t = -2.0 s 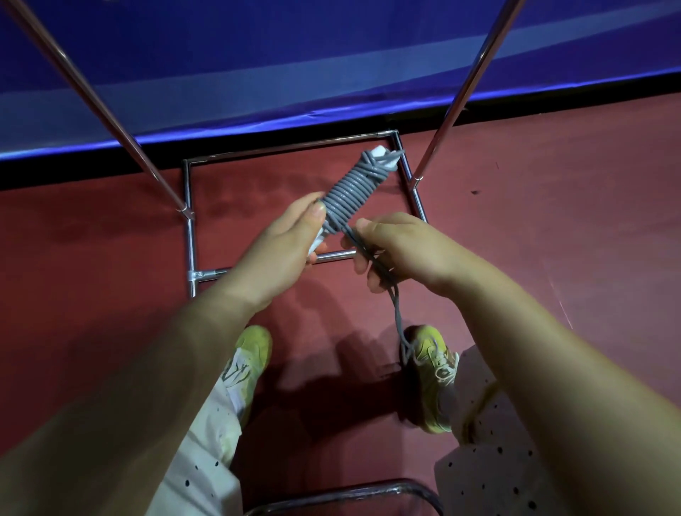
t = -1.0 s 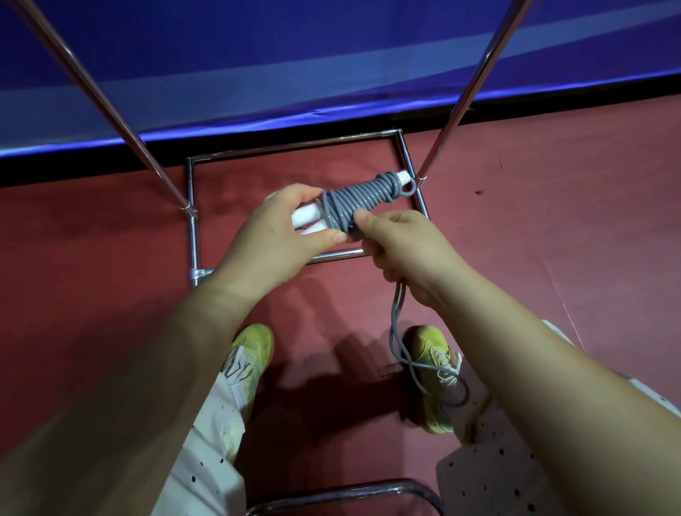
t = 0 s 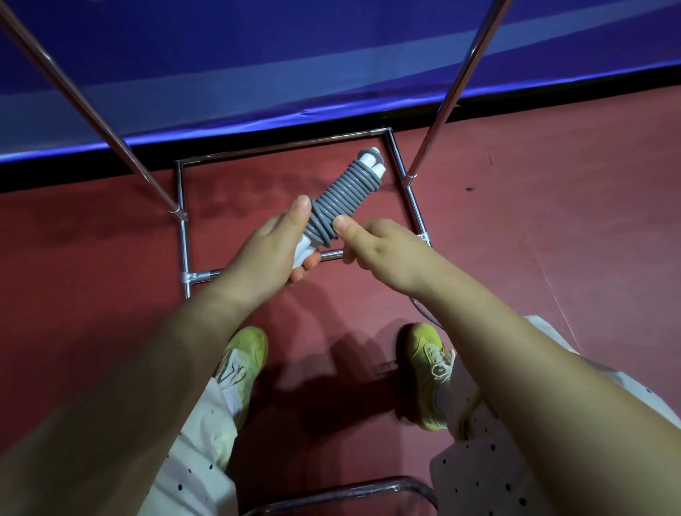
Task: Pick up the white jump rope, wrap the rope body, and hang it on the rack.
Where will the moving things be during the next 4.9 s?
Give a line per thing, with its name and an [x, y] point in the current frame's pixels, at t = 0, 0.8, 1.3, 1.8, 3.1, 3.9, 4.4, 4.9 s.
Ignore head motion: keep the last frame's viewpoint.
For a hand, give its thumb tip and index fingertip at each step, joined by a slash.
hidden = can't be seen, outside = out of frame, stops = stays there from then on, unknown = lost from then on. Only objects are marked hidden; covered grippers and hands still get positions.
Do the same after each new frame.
white-handled jump rope with gray cord: [337, 207] [342, 226] [340, 229] [306, 193] [338, 243] [334, 234] [333, 247] [327, 257]
left hand: [310, 194]/[340, 229] [343, 254]/[326, 207] [321, 204]/[353, 254] [283, 172]/[326, 212] [338, 251]/[341, 232] [342, 261]/[330, 224] [329, 239]/[339, 246] [339, 275]/[338, 260]
right hand: [333, 215]/[346, 261] [327, 213]/[348, 259] [341, 210]/[350, 255] [348, 256]/[348, 256] [336, 224]/[358, 252] [339, 211]/[345, 257] [338, 221]/[348, 258] [336, 247]/[344, 265]

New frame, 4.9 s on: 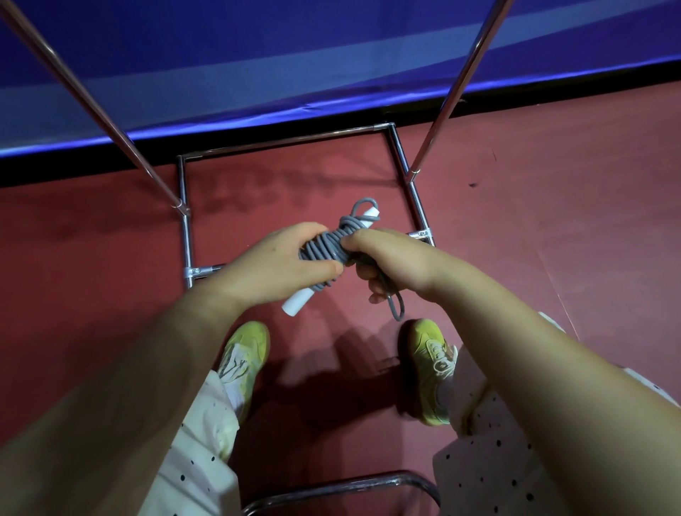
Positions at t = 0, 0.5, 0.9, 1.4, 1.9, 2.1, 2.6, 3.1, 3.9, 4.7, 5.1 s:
white-handled jump rope with gray cord: [330, 251] [303, 222] [276, 208] [307, 227] [312, 238] [314, 243] [324, 242] [322, 254] [324, 264] [317, 264] [314, 263]
left hand: [342, 269]/[341, 254] [313, 222]/[319, 216] [278, 189]/[289, 197] [330, 232]/[325, 211] [341, 244]/[334, 219] [329, 222]/[335, 221] [333, 231]/[344, 217] [352, 228]/[350, 228] [331, 225]/[347, 200] [325, 224]/[339, 219] [329, 229]/[339, 214]
right hand: [338, 241]/[347, 259] [352, 199]/[340, 221] [339, 259]/[342, 235] [359, 208]/[349, 209] [351, 205]/[347, 196] [350, 201]/[346, 199] [359, 193]/[357, 197] [348, 205]/[354, 205] [340, 222]/[352, 216] [350, 226]/[351, 203] [346, 220]/[357, 212]

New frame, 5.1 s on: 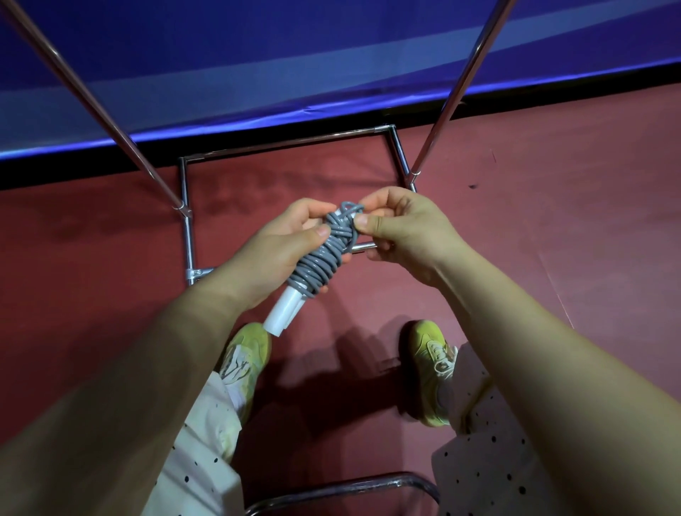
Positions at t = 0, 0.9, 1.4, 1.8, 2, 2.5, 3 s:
white-handled jump rope with gray cord: [318, 264] [322, 282] [349, 244] [529, 9] hidden hidden hidden
left hand: [333, 231]/[342, 216] [344, 252]/[351, 250] [377, 206]/[380, 203] unknown
right hand: [350, 221]/[361, 214] [348, 225]/[361, 235] [397, 132]/[401, 153] unknown

